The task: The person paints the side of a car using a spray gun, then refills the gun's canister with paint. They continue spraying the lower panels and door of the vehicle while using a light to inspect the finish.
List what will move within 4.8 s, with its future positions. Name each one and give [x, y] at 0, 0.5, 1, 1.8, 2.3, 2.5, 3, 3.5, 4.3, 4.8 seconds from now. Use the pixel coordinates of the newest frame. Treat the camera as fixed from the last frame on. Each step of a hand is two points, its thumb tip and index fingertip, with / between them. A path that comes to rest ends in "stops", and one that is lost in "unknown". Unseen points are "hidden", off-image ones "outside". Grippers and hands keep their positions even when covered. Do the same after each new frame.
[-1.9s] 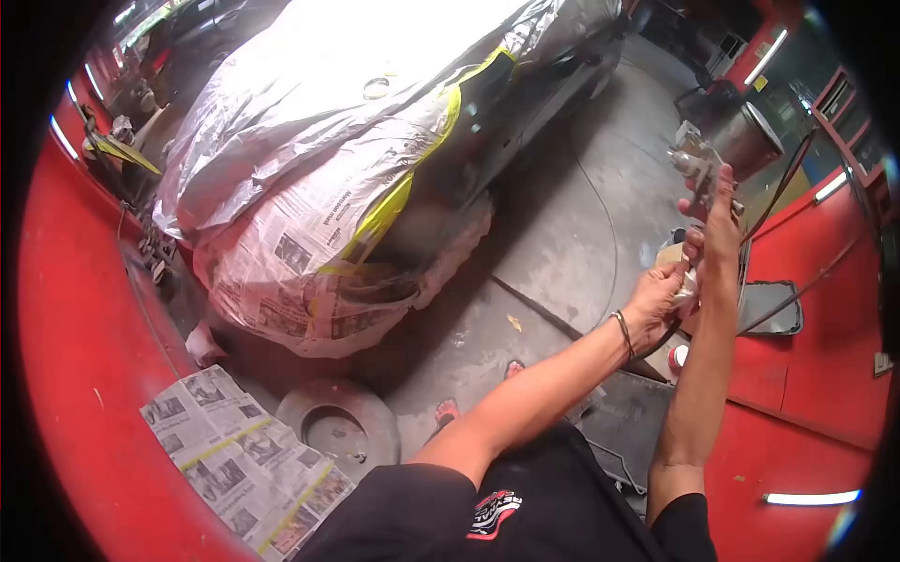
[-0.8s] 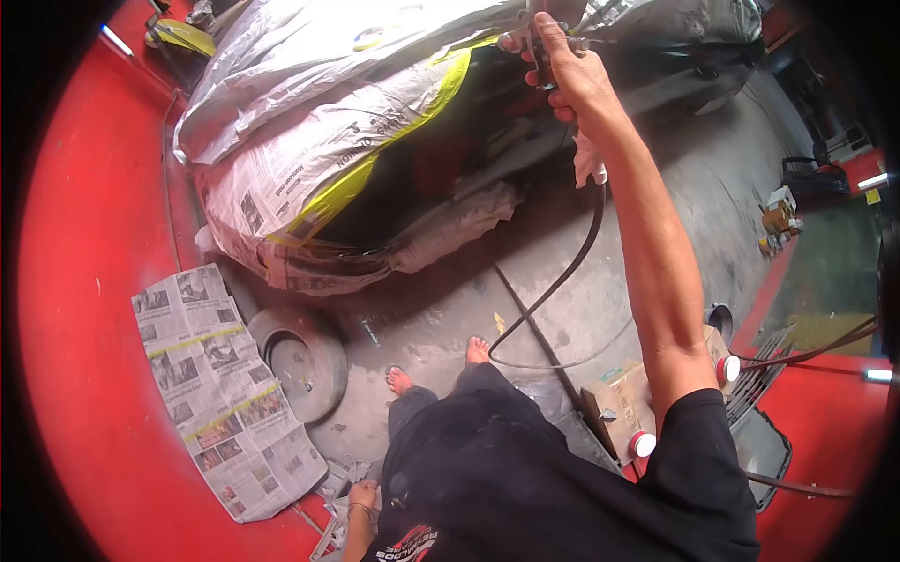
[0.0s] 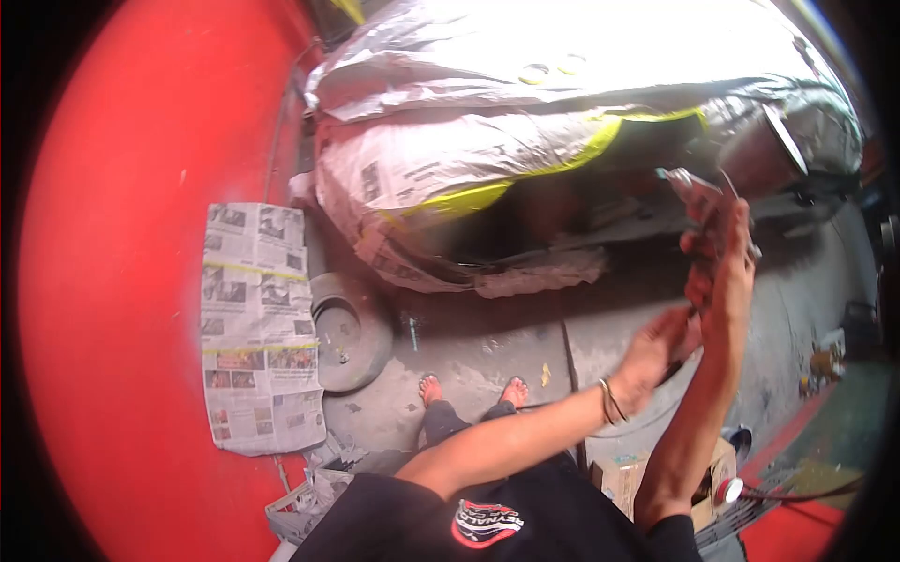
metal spray gun with paint cup: [724, 190] [733, 241] [713, 161] [706, 126] [761, 135] [732, 134] [723, 160] [707, 186] [595, 221] [721, 203]
black air hose: [675, 368] [662, 366] [649, 364] [658, 331] [643, 324] [640, 313] [655, 354] [603, 333] [546, 368] [647, 341]
left hand: [679, 315]/[691, 312] [681, 358]/[692, 359] [536, 367]/[546, 366] [415, 483]/[413, 488] [410, 492]/[406, 497] [398, 487]/[392, 492] [400, 475]/[398, 477] [389, 472]/[389, 475] [433, 469]/[432, 469] [519, 475]/[514, 480]
right hand: [743, 202]/[700, 211] [748, 262]/[704, 260] [717, 156]/[689, 177] [714, 122]/[687, 142] [746, 131]/[749, 153] [722, 130]/[713, 146] [727, 160]/[711, 184] [701, 194]/[686, 214] [595, 226]/[579, 246] [730, 209]/[703, 211]

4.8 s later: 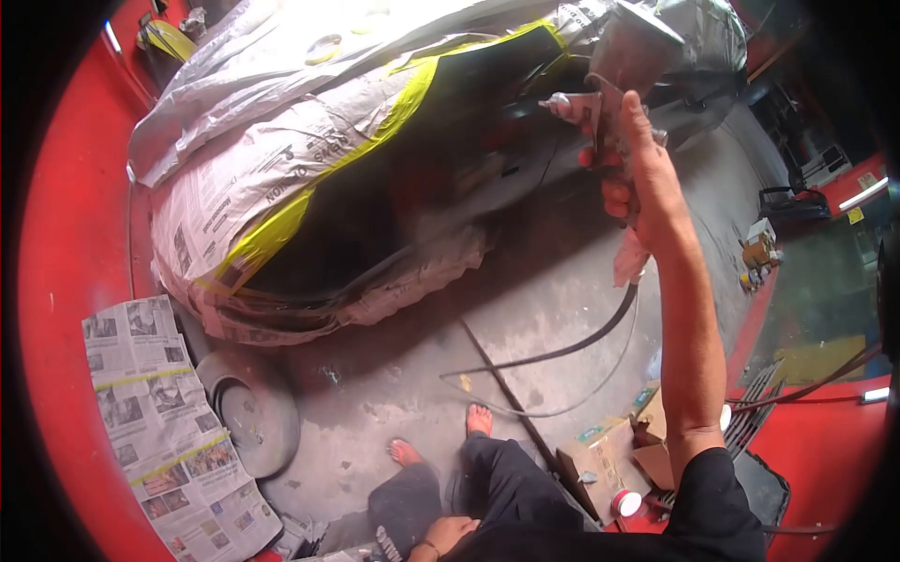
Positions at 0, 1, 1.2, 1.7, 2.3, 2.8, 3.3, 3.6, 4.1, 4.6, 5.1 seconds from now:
metal spray gun with paint cup: [613, 96] [592, 185] [657, 157] [521, 204] [425, 286] [659, 187] [557, 234] [426, 277] [260, 341] [365, 323] [571, 219]
black air hose: [555, 354] [509, 367] [526, 334] [483, 366] [469, 403] [526, 328] [503, 375] [457, 402] [390, 423] [424, 421] [483, 367]
left hand: [472, 523]/[470, 527] [370, 424]/[363, 421] [376, 425]/[368, 421] [374, 417]/[369, 414] [377, 417]/[371, 414] [372, 432]/[365, 431] [371, 420]/[364, 418] [365, 418]/[359, 416] [362, 420]/[357, 417] [366, 413]/[360, 410] [373, 412]/[368, 409]
right hand: [633, 96]/[585, 120] [597, 196]/[579, 179] [642, 161]/[635, 153] [509, 220]/[511, 207] [427, 300]/[431, 283] [645, 184]/[632, 191] [553, 243]/[549, 242] [422, 292]/[438, 277] [260, 359]/[276, 339] [360, 334]/[374, 324] [566, 227]/[552, 226]

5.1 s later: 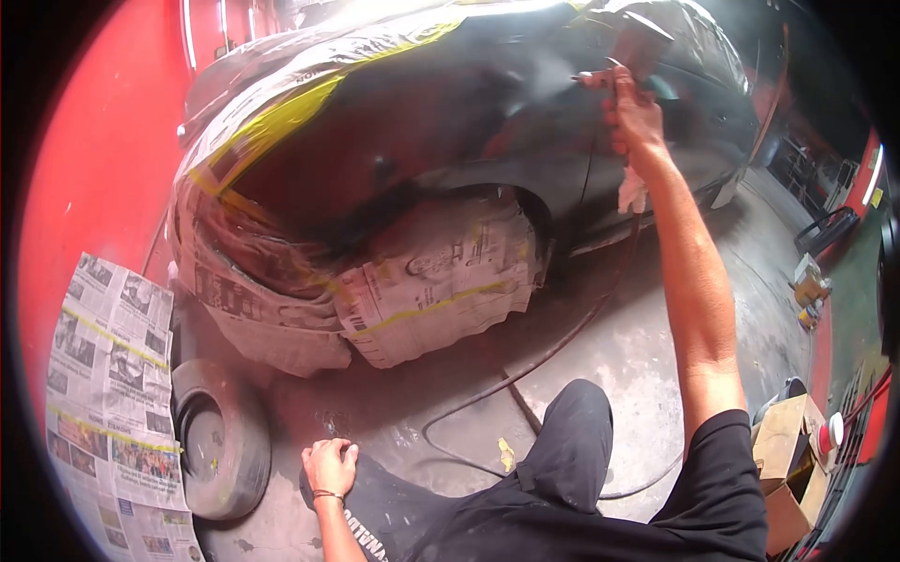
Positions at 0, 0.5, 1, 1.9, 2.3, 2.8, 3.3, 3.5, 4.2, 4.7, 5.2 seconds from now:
metal spray gun with paint cup: [623, 67] [654, 97] [383, 114] [609, 100] [662, 121] [488, 148] [392, 238] [494, 197] [656, 178] [479, 225] [549, 223]
black air hose: [541, 361] [579, 369] [439, 419] [535, 379] [554, 359] [470, 421] [455, 442] [490, 433] [537, 377] [474, 425] [530, 421]
right hand: [619, 68]/[608, 102] [648, 101]/[643, 140] [372, 120]/[397, 174] [611, 107]/[595, 144] [648, 133]/[639, 148] [476, 162]/[479, 206] [392, 274]/[395, 282] [494, 220]/[486, 250] [635, 188]/[625, 198] [472, 261]/[465, 283] [546, 247]/[540, 264]

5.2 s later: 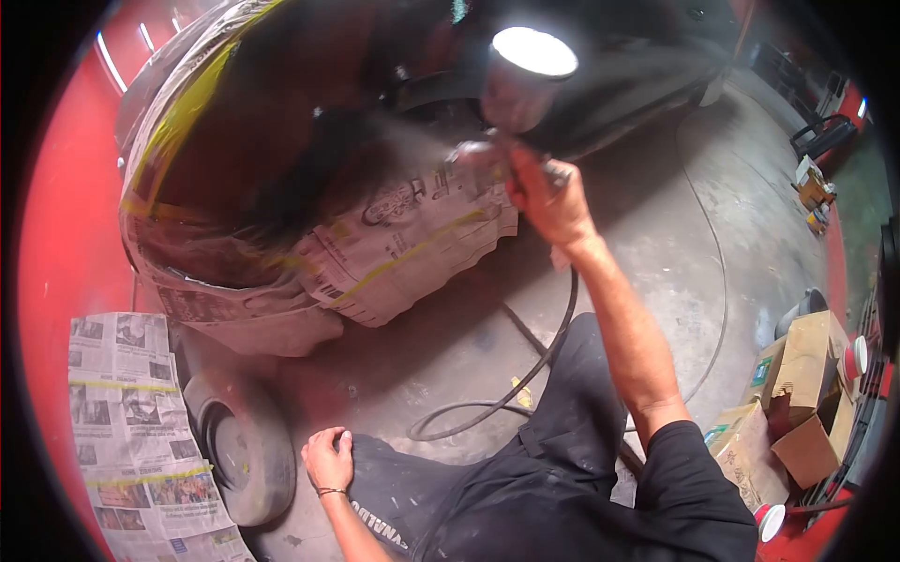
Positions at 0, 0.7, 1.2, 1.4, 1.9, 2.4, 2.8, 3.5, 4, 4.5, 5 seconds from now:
metal spray gun with paint cup: [509, 129] [650, 96] [621, 121] [633, 123] [600, 154] [599, 180] [596, 192] [652, 144] [779, 333] hidden hidden
black air hose: [527, 379] [569, 334] [572, 341] [563, 329] [564, 329] [519, 337] [516, 342] [536, 370] [326, 412] [216, 553] [248, 494]
left hand: [347, 436]/[340, 432] [368, 418]/[361, 414] [370, 419]/[363, 415] [365, 424]/[358, 421] [363, 429]/[356, 428] [344, 468]/[338, 470] [342, 472]/[335, 475] [341, 536]/[322, 507] unknown
right hand: [511, 159]/[508, 182] [638, 104]/[628, 130] [624, 129]/[610, 159] [626, 131]/[614, 160] [609, 162]/[589, 185] [593, 180]/[579, 198] [592, 194]/[575, 210] [628, 169]/[615, 184] [711, 396]/[678, 375] unknown

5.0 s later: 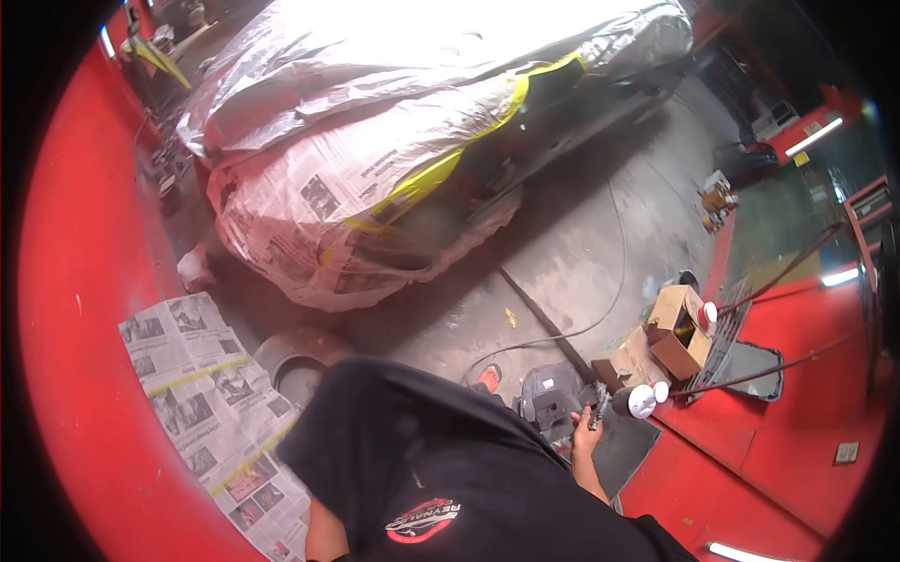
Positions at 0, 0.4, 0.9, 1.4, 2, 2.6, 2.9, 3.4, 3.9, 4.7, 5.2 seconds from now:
metal spray gun with paint cup: [616, 403] [611, 412] [608, 402] [606, 381] [559, 319] [564, 357] [567, 355] [569, 366] [528, 352] [508, 265] [564, 249]
black air hose: [485, 357] [501, 351] [517, 347] [483, 354] [614, 338] [605, 360] [607, 358] [626, 373] [636, 381] [594, 395] [587, 334]
left hand: [330, 439]/[349, 438] [423, 465]/[435, 457] outside [518, 561]/[534, 549] [528, 363]/[558, 336] [574, 338]/[610, 326] [582, 342]/[623, 315] [597, 368]/[633, 339] [557, 336]/[594, 314] [504, 305]/[517, 303] [572, 254]/[566, 253]
right hand: [586, 408]/[588, 404] [581, 417]/[581, 414] [578, 407]/[577, 405] [580, 385]/[580, 376] [547, 360]/[548, 340] [539, 389]/[536, 365] [548, 391]/[543, 368] [537, 404]/[535, 378] [503, 399]/[498, 364] [512, 331]/[526, 289] [620, 346]/[622, 320]

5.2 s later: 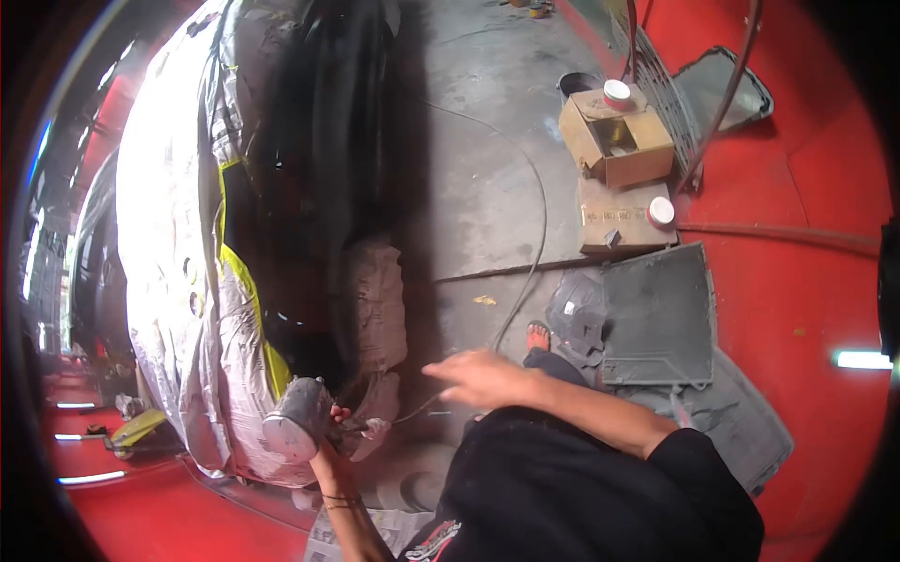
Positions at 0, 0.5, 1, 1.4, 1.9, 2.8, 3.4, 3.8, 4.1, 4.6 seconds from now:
metal spray gun with paint cup: [309, 419] [397, 301] [414, 194] [408, 127] [426, 56] [438, 11] [434, 14] [434, 25] [437, 29] [424, 32]
black air hose: [422, 407] [519, 208] [403, 246] [402, 179] [408, 77] [412, 61] [417, 38] [420, 39] [420, 43] [415, 46]
left hand: [317, 413]/[322, 403] [398, 301]/[399, 297] [405, 199]/[407, 196] [398, 133]/[398, 132] [421, 57]/[415, 64] [433, 13]/[437, 21] [432, 5]/[426, 18] [478, 36]/[474, 47] [468, 37]/[466, 45] [462, 36]/[461, 42]
right hand: [449, 399]/[432, 368] [587, 272]/[585, 255] [514, 119]/[514, 122] [485, 61]/[488, 60] [462, 17]/[465, 26] outside/[451, 4] [449, 30]/[431, 26] [439, 26]/[436, 28] [442, 30]/[436, 32] [431, 30]/[429, 33]

